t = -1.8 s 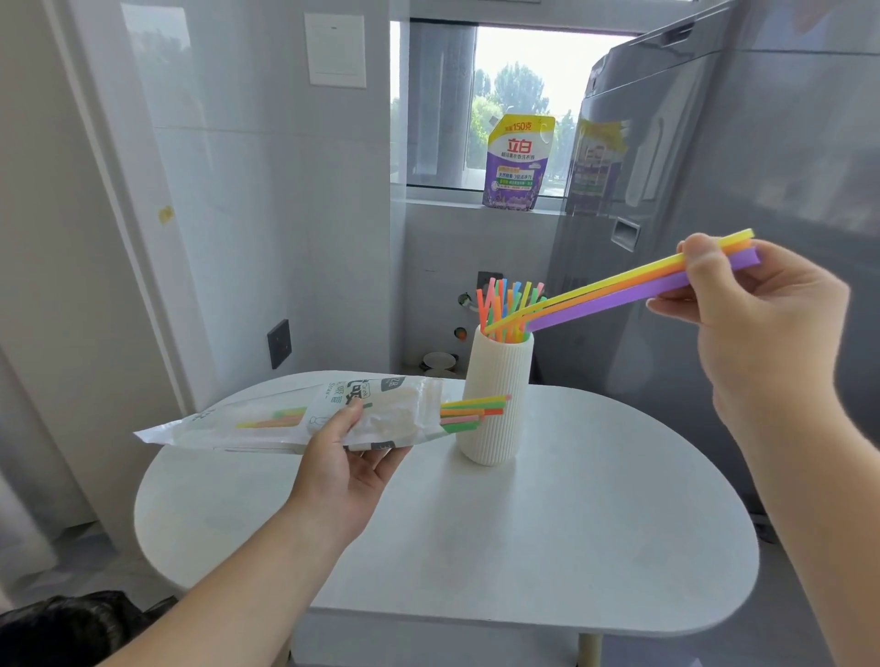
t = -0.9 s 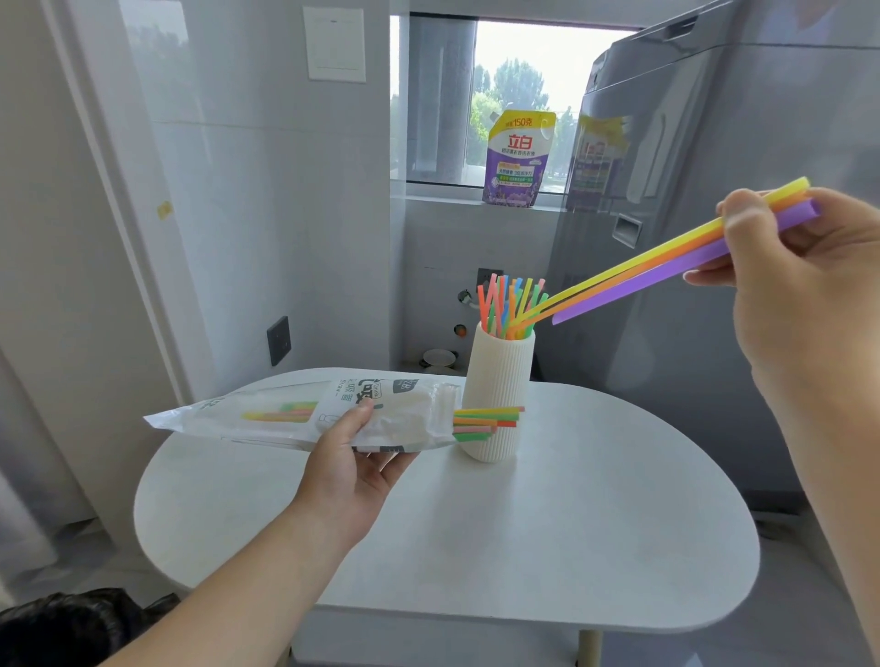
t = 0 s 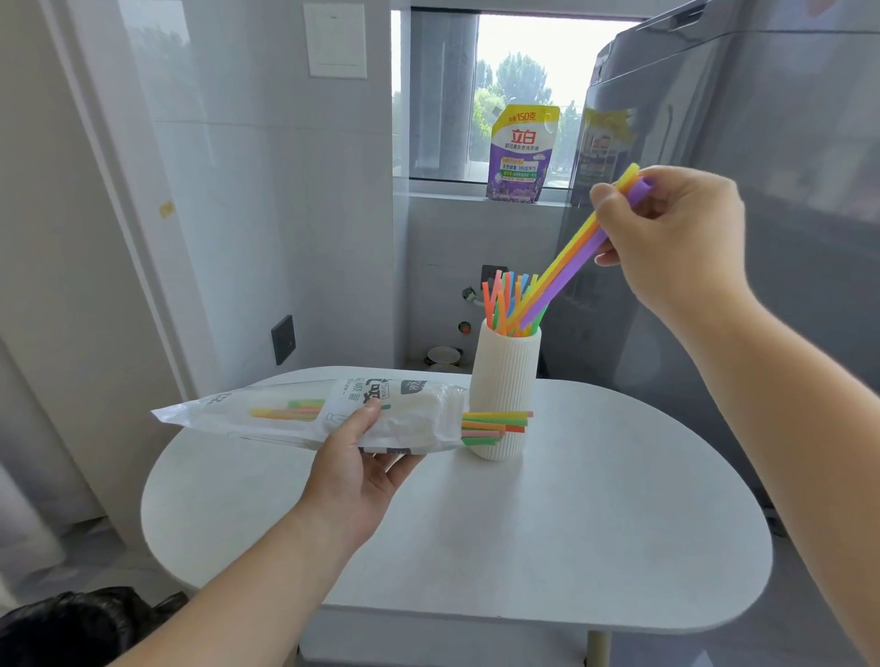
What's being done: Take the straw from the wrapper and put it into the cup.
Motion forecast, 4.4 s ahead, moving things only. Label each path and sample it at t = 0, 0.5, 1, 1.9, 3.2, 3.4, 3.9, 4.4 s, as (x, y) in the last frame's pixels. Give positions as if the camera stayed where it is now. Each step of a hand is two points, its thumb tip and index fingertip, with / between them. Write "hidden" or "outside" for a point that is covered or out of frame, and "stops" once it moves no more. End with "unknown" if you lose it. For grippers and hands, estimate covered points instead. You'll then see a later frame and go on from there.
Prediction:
plastic straw wrapper: (329, 414) (336, 415) (337, 414) (330, 409) (314, 409) (325, 409) (317, 414) (303, 414)
bunch of yellow, orange and purple straws: (572, 257) (530, 273) (511, 322) stops
bunch of yellow, pink and green straws: hidden hidden hidden (426, 410) (458, 409) (473, 414) (524, 387) (615, 327)
left hand: (387, 400)/(390, 388) (389, 403)/(390, 389) (390, 403)/(393, 388) (392, 399)/(393, 384) (380, 397)/(383, 385) (388, 399)/(393, 387) (381, 400)/(382, 385) (366, 394)/(368, 385)
right hand: (606, 180)/(600, 215) (534, 215)/(544, 236) (495, 272)/(508, 251) (539, 399)/(531, 409) (534, 408)/(511, 416) (520, 391)/(502, 392) (575, 357)/(550, 375) (649, 285)/(628, 304)

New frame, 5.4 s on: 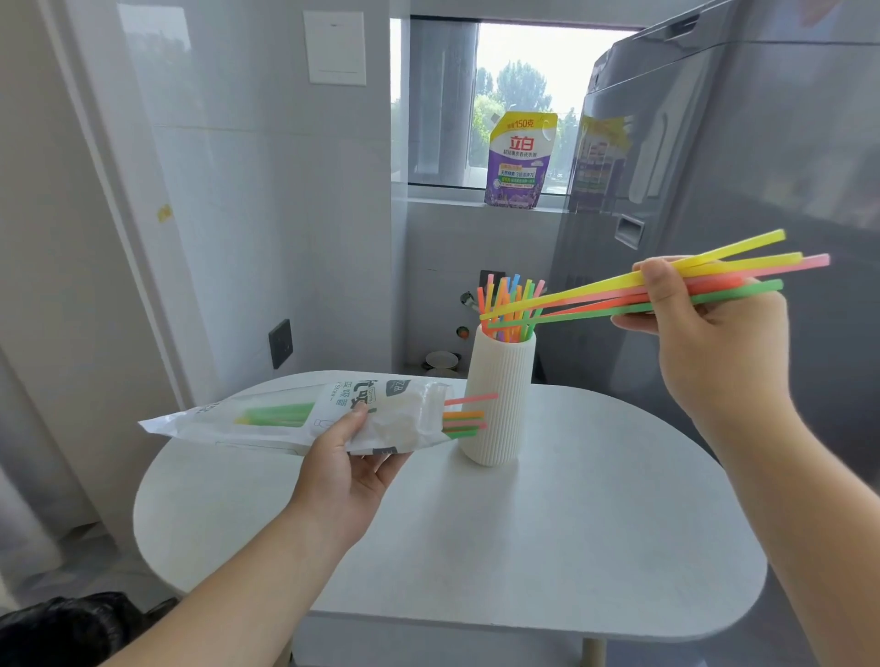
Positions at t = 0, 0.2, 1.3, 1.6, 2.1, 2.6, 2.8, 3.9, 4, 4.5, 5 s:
bunch of yellow, pink and green straws: (639, 289) (641, 290) (575, 235) (569, 232) (592, 227) (572, 236) (552, 256) (513, 308) (512, 312) (508, 325) (508, 325)
right hand: (659, 252)/(645, 264) (651, 253)/(637, 279) (572, 183)/(575, 206) (565, 181)/(573, 205) (594, 171)/(604, 204) (562, 191)/(574, 215) (539, 212)/(556, 244) (475, 252)/(549, 156) (486, 242)/(558, 147) (476, 271)/(494, 238) (546, 244)/(540, 245)

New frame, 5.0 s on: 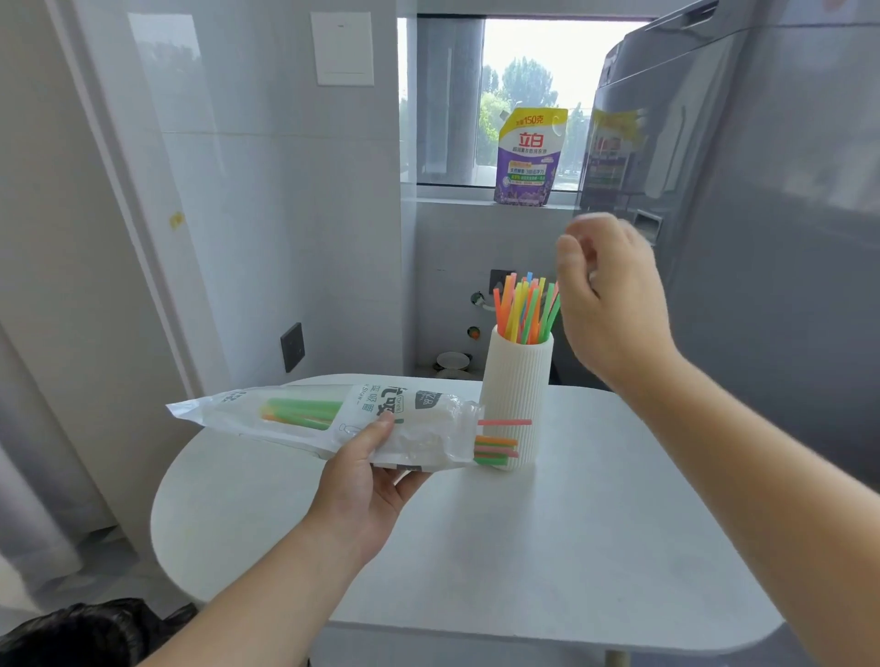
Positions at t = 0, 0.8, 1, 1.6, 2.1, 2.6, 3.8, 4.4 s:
plastic straw wrapper: (341, 421) (359, 384) (353, 393) (368, 412) (360, 411) (354, 412) (343, 416) (353, 416)
bunch of green, yellow and orange straws: hidden (434, 434) (432, 425) (455, 435) (457, 428) (471, 421) (521, 404) (524, 400)
left hand: (399, 414)/(400, 396) (447, 421)/(440, 387) (433, 417)/(427, 388) (431, 425)/(432, 408) (426, 421)/(423, 400) (417, 416)/(413, 396) (408, 415)/(404, 395) (416, 418)/(416, 398)
right hand: (567, 242)/(560, 243) (538, 457)/(523, 479) (536, 446)/(525, 475) (521, 447)/(509, 453) (533, 436)/(527, 444) (545, 438)/(542, 444) (599, 383)/(594, 391) (596, 368)/(571, 375)

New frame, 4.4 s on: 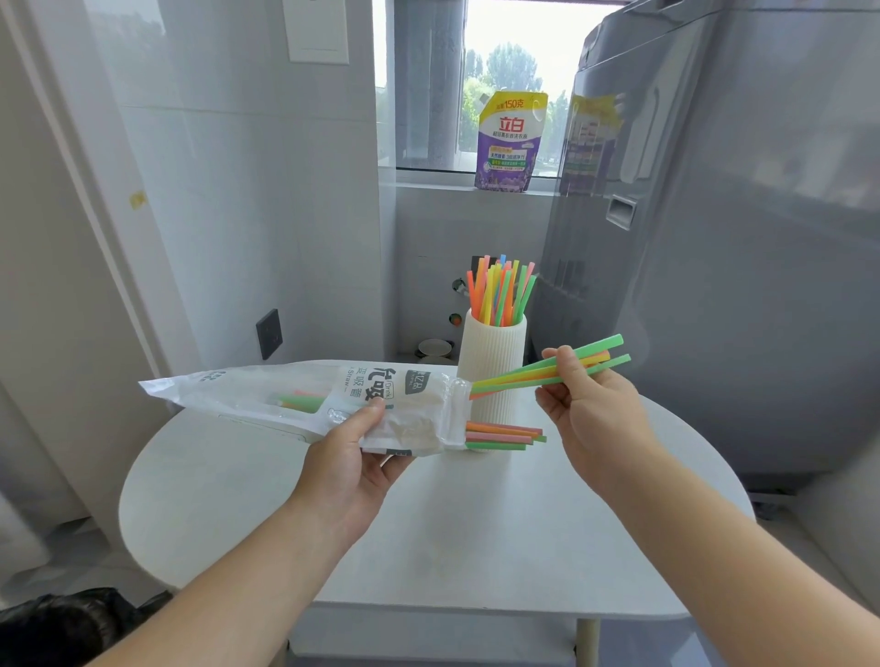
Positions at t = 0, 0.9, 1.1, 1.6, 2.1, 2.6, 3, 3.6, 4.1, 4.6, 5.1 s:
bunch of green, yellow and orange straws: (495, 382) (512, 369) (552, 342) (631, 252) (624, 214) (608, 198) (535, 203) (513, 238) (496, 282) (493, 294) (497, 309)
right hand: (565, 349)/(541, 356) (580, 330)/(557, 342) (606, 298)/(585, 315) (703, 189)/(678, 208) (661, 153)/(644, 166) (626, 140)/(611, 146) (532, 146)/(535, 171) (505, 192)/(513, 214) (471, 260)/(490, 266) (475, 246)/(508, 192) (480, 245)/(494, 209)

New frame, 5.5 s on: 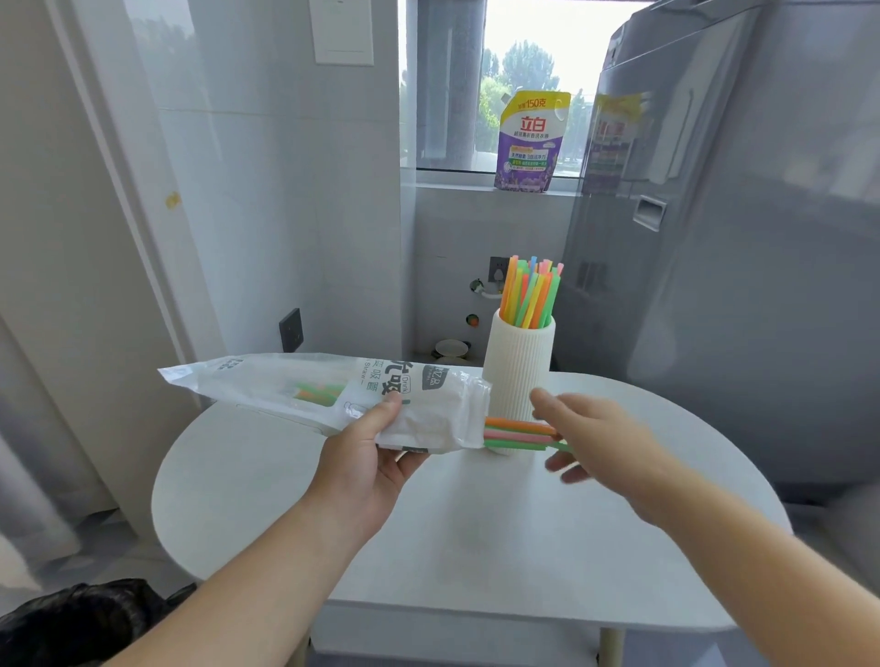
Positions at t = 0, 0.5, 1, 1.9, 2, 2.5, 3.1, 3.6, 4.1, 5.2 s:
plastic straw wrapper: (341, 396) (347, 393) (358, 399) (348, 400) (349, 399) (350, 402) (346, 404) (329, 404) (324, 405) (342, 405)
bunch of pink, green and orange straws: (440, 419) (449, 419) (462, 413) (474, 416) (475, 416) (504, 404) (539, 375) (592, 344) (661, 267) (637, 238)
left hand: (406, 395)/(403, 375) (413, 401)/(410, 378) (420, 407)/(420, 388) (412, 406)/(413, 387) (413, 406)/(414, 387) (414, 406)/(417, 386) (406, 403)/(410, 386) (392, 399)/(393, 382) (390, 397)/(390, 381) (403, 401)/(399, 384)
right hand: (536, 391)/(531, 424) (527, 438)/(522, 442) (539, 424)/(532, 419) (566, 425)/(568, 431) (564, 426)/(567, 426) (582, 387)/(586, 393) (607, 342)/(592, 350) (660, 296)/(645, 308) (753, 205)/(728, 226) (672, 182)/(674, 184)

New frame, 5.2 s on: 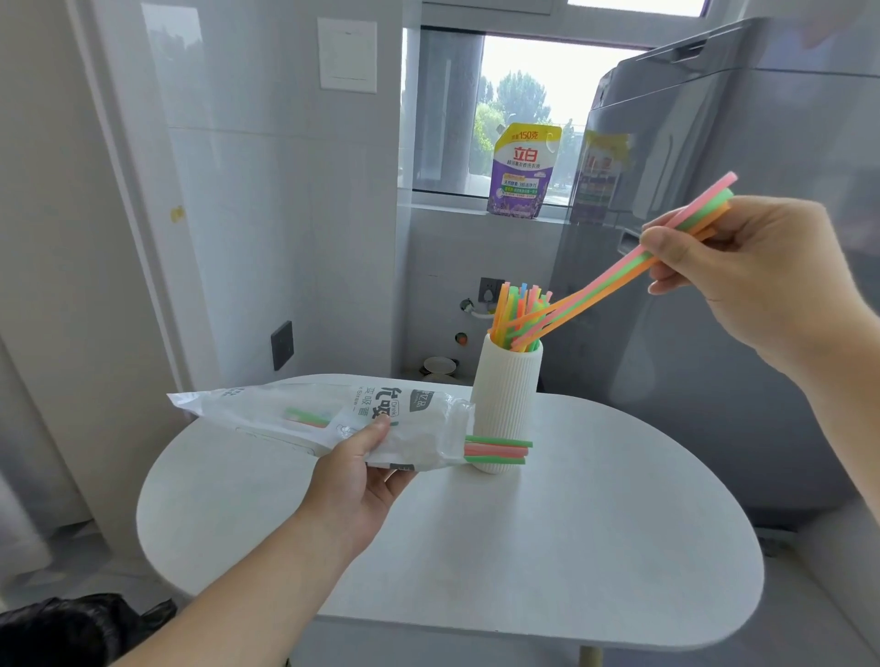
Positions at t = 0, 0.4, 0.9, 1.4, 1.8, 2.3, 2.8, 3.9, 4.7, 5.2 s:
bunch of pink, green and orange straws: (619, 275) (617, 272) (561, 272) (526, 304) (517, 334) stops
bunch of green and red straws: hidden hidden hidden hidden hidden (416, 434) (416, 425) (464, 424) (516, 394) (634, 310)
left hand: (395, 417)/(392, 400) (398, 420)/(397, 402) (398, 421)/(393, 402) (398, 421)/(395, 402) (400, 421)/(396, 403) (398, 415)/(396, 396) (410, 419)/(411, 396) (412, 425)/(413, 406) (408, 419)/(408, 400) (391, 418)/(389, 401)
right hand: (650, 228)/(651, 230) (642, 225)/(642, 236) (566, 232)/(570, 240) (516, 280)/(539, 287) (512, 281)/(516, 254) (519, 401)/(521, 433) (524, 448)/(519, 444) (534, 432)/(526, 435) (586, 361)/(563, 372) (708, 258)/(688, 270)

